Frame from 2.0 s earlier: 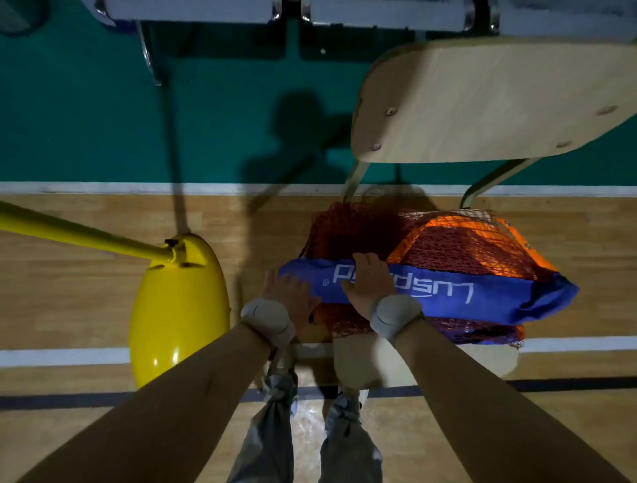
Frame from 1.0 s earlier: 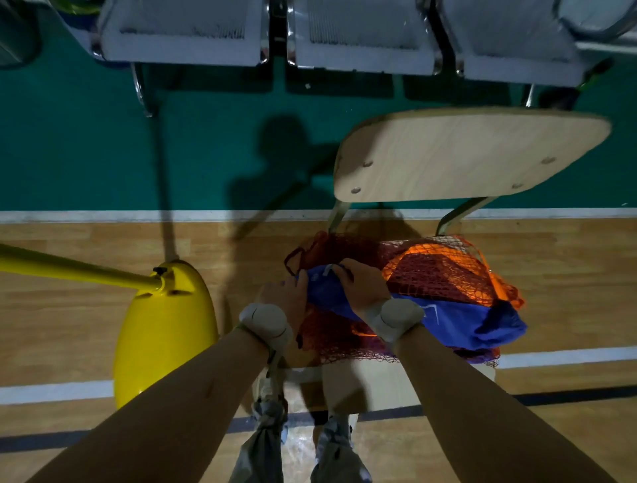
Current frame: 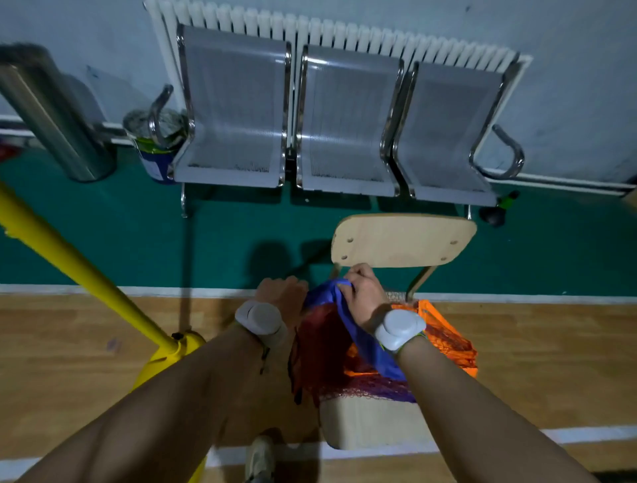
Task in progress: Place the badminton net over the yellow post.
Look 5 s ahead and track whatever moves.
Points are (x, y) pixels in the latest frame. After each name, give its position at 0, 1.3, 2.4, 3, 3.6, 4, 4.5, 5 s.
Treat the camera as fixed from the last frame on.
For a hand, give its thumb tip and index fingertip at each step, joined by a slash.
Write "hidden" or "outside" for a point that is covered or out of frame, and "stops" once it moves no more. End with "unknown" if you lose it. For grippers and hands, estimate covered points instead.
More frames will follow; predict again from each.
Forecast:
badminton net with blue sleeve and orange trim: (370, 344) (259, 335) (123, 414) outside hidden hidden hidden hidden
left hand: (309, 299)/(300, 288) (162, 197)/(144, 165) outside unknown
right hand: (341, 284)/(344, 288) (289, 75)/(278, 126) (94, 30)/outside unknown

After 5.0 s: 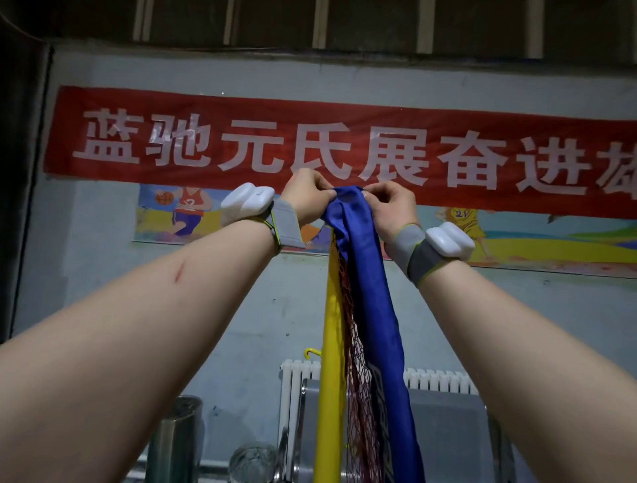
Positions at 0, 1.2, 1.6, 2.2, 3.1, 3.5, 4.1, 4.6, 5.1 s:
badminton net with blue sleeve and orange trim: (373, 334) (376, 313) (377, 320) (370, 339) (382, 351) (381, 349) (385, 356) (384, 353) (391, 342)
right hand: (361, 193)/(360, 194) (350, 209)/(351, 210) (354, 225)/(357, 227) (360, 201)/(359, 222) (370, 256)/(368, 249) (368, 259)/(368, 254) (363, 295)/(362, 296) (373, 289)/(380, 293) (417, 272)/(409, 268)

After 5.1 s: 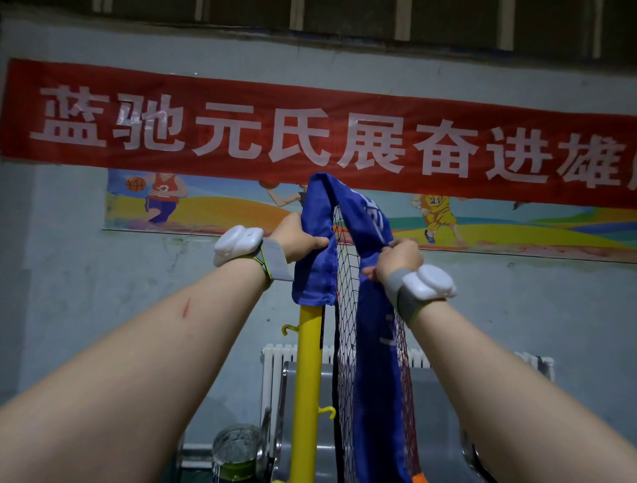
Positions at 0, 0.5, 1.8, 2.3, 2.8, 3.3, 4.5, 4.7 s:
badminton net with blue sleeve and orange trim: (363, 314) (365, 293) (343, 284) (344, 310) (347, 327) (346, 331) (340, 323) (342, 326)
left hand: (329, 238)/(319, 225) (326, 202)/(327, 167) (324, 167)/(320, 184) (314, 190)/(308, 200) (310, 236)/(305, 241) (309, 270)/(306, 278) (310, 264)/(309, 258) (309, 277)/(306, 271)
right hand: (388, 249)/(381, 246) (382, 211)/(383, 225) (342, 213)/(340, 205) (315, 228)/(325, 248) (308, 274)/(324, 282) (308, 310)/(326, 313) (316, 269)/(319, 267) (316, 282)/(320, 279)

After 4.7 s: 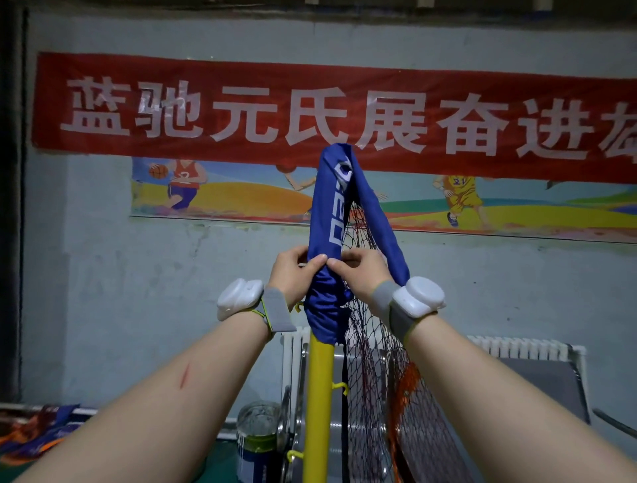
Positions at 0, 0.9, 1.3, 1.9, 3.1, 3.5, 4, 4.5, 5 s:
badminton net with blue sleeve and orange trim: (356, 304) (355, 290) (356, 295) (358, 302) (356, 291) (356, 289) (353, 284) (354, 289) (353, 290)
left hand: (322, 254)/(320, 249) (313, 228)/(319, 224) (307, 254)/(315, 254) (304, 283)/(309, 283) (308, 267)/(309, 279) (308, 243)/(312, 245) (309, 222)/(311, 230) (307, 255)/(309, 263) (305, 265)/(309, 272)
right hand: (329, 259)/(334, 257) (337, 221)/(334, 229) (334, 246)/(335, 254) (331, 272)/(337, 277) (344, 273)/(347, 272) (341, 262)/(353, 273) (348, 230)/(347, 226) (349, 262)/(339, 255) (343, 265)/(351, 278)

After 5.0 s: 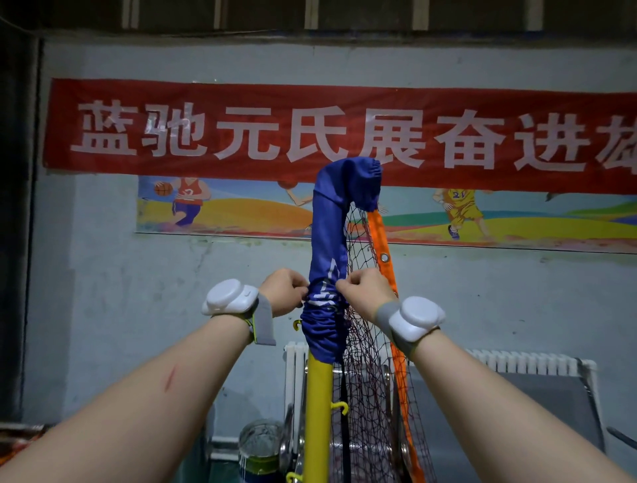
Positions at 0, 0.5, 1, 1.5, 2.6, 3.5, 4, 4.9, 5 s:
badminton net with blue sleeve and orange trim: (350, 309) (351, 300) (349, 306) (349, 303) (347, 315) (342, 311) (336, 301) (343, 299) (342, 296)
left hand: (303, 284)/(308, 291) (308, 240)/(313, 245) (302, 279)/(305, 290) (304, 247)/(307, 245) (330, 282)/(323, 278) (300, 301)/(306, 318) (283, 310)/(296, 321) (306, 329)/(308, 328) (308, 327)/(310, 327)
right hand: (339, 284)/(347, 297) (343, 253)/(339, 233) (346, 280)/(336, 279) (355, 262)/(345, 264) (355, 292)/(339, 265) (335, 314)/(333, 276) (304, 312)/(303, 299) (306, 331)/(316, 323) (316, 333)/(317, 327)

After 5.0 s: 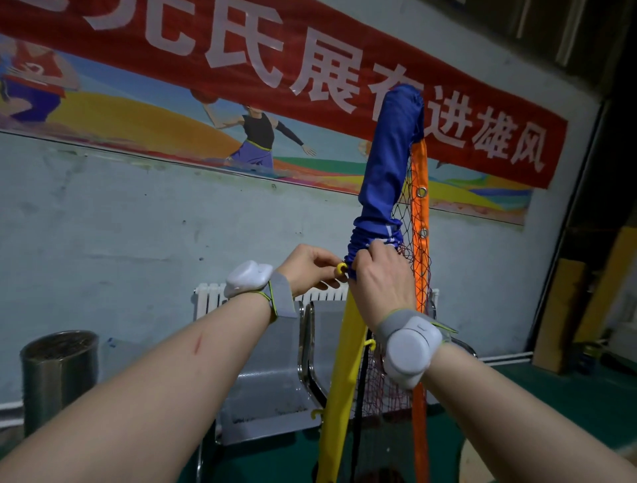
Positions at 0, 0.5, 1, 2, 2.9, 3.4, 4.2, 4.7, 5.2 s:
badminton net with blue sleeve and orange trim: (393, 239) (391, 237) (389, 233) (388, 238) (388, 239) (389, 238) (385, 247) (385, 254) (387, 259)
left hand: (341, 270)/(348, 270) (341, 263)/(345, 265) (348, 271)/(349, 266) (335, 259)/(340, 262) (331, 267)/(335, 268) (334, 269)/(338, 272) (330, 285)/(331, 295) (324, 297)/(332, 301) (338, 286)/(337, 296)
right hand: (361, 276)/(364, 270) (362, 253)/(364, 262) (364, 252)/(362, 267) (354, 261)/(359, 264) (345, 261)/(340, 264) (346, 265)/(340, 266) (348, 280)/(343, 282) (373, 278)/(375, 285) (375, 293)/(372, 300)

